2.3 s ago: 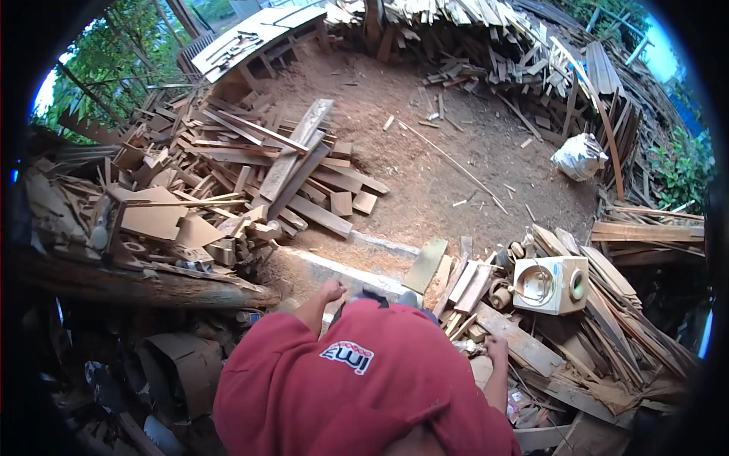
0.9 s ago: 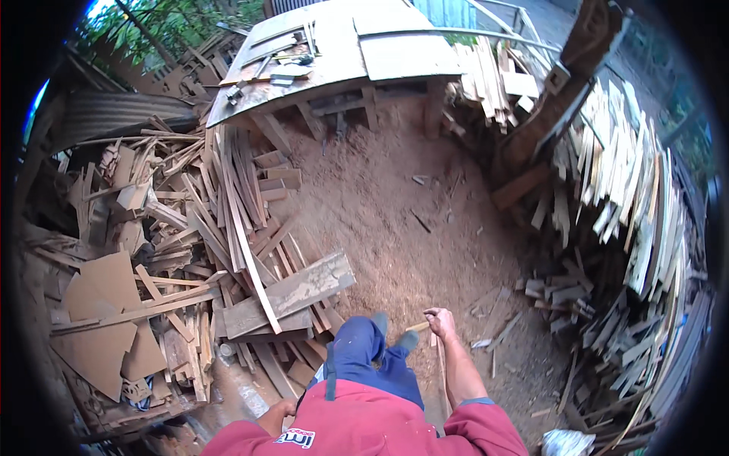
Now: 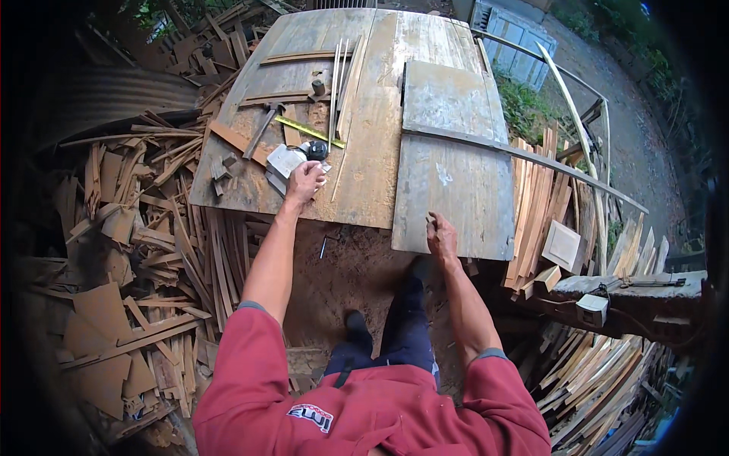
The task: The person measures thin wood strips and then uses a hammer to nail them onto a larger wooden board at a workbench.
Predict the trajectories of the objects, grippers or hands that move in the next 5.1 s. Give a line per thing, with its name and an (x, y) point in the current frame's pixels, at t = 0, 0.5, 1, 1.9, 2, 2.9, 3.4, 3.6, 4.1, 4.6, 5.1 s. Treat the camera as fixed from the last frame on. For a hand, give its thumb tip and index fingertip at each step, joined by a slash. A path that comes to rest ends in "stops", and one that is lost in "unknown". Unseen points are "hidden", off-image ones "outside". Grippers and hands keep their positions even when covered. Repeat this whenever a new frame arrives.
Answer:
bunch of thin wood strips: (338, 91) (339, 83) (336, 84) (306, 44) (306, 34) (300, 16) (275, 3) (266, 1) (258, 18) (275, 50) (277, 50)
small wood piece: (431, 219) (417, 180) (422, 180) (397, 152) (370, 134) (377, 155) (390, 154) (382, 155) (359, 181) (362, 185) (360, 198)
left hand: (320, 165)/(320, 164) (334, 120)/(324, 122) (339, 109)/(334, 120) (325, 84)/(328, 87) (323, 79)/(330, 81) (326, 82)/(342, 64) (320, 104)/(328, 71) (313, 107)/(321, 73) (298, 99)/(300, 97) (307, 112)/(303, 112) (322, 127)/(317, 129)
right hand: (432, 221)/(432, 207) (419, 191)/(417, 179) (424, 190)/(423, 176) (402, 154)/(399, 150) (381, 132)/(378, 127) (384, 168)/(389, 158) (396, 165)/(401, 153) (386, 165)/(392, 156) (367, 174)/(355, 191) (365, 183)/(362, 197) (352, 199)/(354, 215)

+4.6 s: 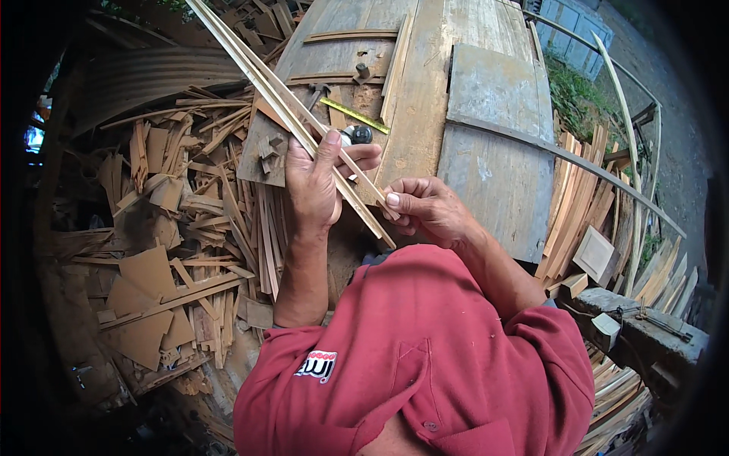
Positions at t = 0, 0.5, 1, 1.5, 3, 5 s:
bunch of thin wood strips: (285, 105) (304, 95) (320, 92) (420, 128) outside hidden
large grey board with batten: (498, 142) (498, 142) (498, 142) (497, 149) (182, 426) (76, 293)
left hand: (334, 130)/(331, 127) (352, 137)/(347, 137) (341, 143)/(340, 146) (406, 206)/(400, 207) outside unknown
right hand: (389, 195)/(386, 205) (380, 203)/(381, 216) (395, 190)/(399, 189) (569, 159)/(566, 172) (175, 358)/(175, 360) (120, 283)/(115, 273)

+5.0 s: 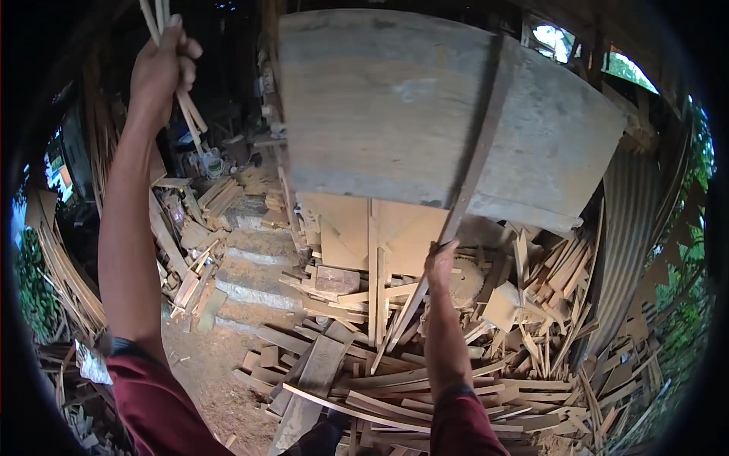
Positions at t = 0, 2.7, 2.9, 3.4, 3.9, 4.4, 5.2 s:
left hand: (182, 18)/(196, 39) outside outside unknown

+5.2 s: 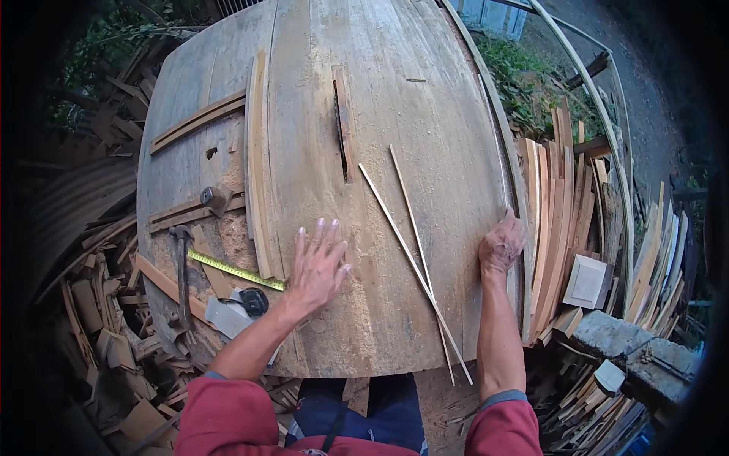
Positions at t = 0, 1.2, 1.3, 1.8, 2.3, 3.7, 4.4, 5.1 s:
single thin wood strip: (501, 171) (494, 156) (497, 163) (489, 147) (472, 135) (432, 148) hidden hidden
wooden saw fence with slotted arms: (256, 160) (291, 152) (306, 143) (304, 142) (310, 136) stops
left hand: (337, 248)/(332, 219) (307, 155)/(295, 165) (318, 153)/(304, 163) (320, 150)/(309, 159) (282, 312)/(272, 304) (288, 407)/(288, 404) (315, 418)/(319, 416) (334, 449)/(340, 446)
right hand: (502, 221)/(508, 208) (495, 214)/(506, 201) (495, 215)/(506, 201) (495, 213)/(504, 201) (498, 202)/(503, 191) (365, 206)/(374, 189) (238, 377)/(226, 375) (183, 366)/(175, 364)

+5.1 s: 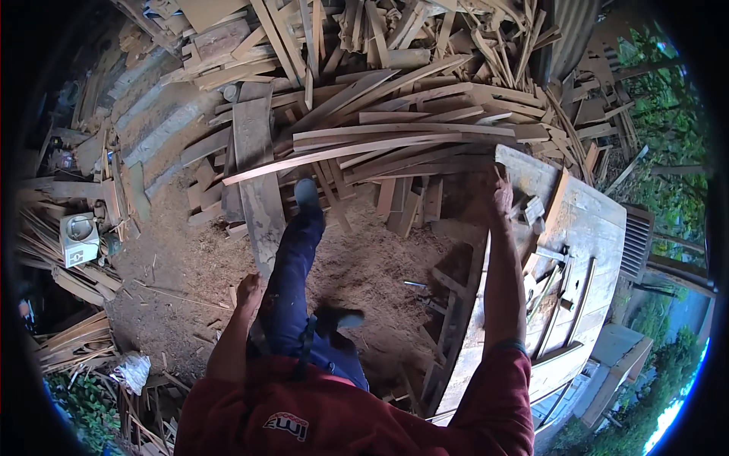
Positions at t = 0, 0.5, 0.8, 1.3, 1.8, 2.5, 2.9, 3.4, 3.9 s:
long reddish wooden plank: (404, 117) (404, 117) (404, 117) (404, 117) (404, 117) (404, 117) (404, 117) (404, 117) (429, 105)
left hand: (268, 280)/(265, 281) (295, 230)/(286, 226) (322, 196)/(318, 196) (305, 242)/(301, 241) (314, 207)/(309, 209) (313, 215)/(310, 212) (330, 168)/(333, 161) (362, 144)/(362, 135) (379, 104)/(370, 100)
right hand: (485, 180)/(489, 167) (503, 169)/(503, 167) (504, 166)/(503, 165) (502, 165)/(503, 168) (502, 173)/(501, 170) (496, 166)/(496, 159) stops

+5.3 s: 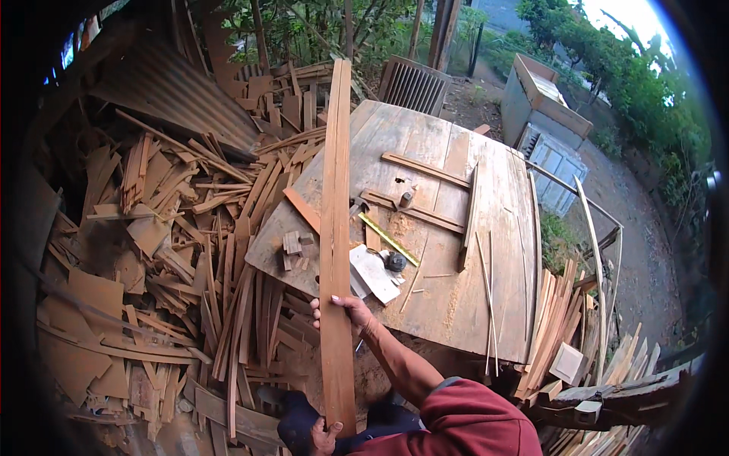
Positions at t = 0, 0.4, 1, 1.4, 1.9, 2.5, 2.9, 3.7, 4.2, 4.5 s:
wooden saw fence with slotted arms: (469, 214) (469, 214) (469, 214) (469, 211) (470, 216) (448, 203) (455, 204) (455, 204) (453, 203) (444, 205)
long reddish wooden plank: (335, 234) (457, 233) (472, 254) (468, 253) (471, 259) (465, 256) stops
left hand: (340, 423)/(334, 422) (419, 390)/(417, 375) (440, 354)/(432, 338) (460, 246)/(450, 236) (465, 236)/(456, 234) (440, 224)/(430, 219) (470, 250)/(471, 234) (448, 278)/(452, 264) (444, 222)/(434, 211) (442, 212)/(433, 211)
right hand: (334, 298)/(314, 299) (437, 293)/(461, 268) (453, 290)/(475, 277) (450, 294)/(472, 281) (450, 299)/(477, 288) (447, 304)/(473, 291) (443, 301)/(468, 291) (448, 278)/(464, 268) stops

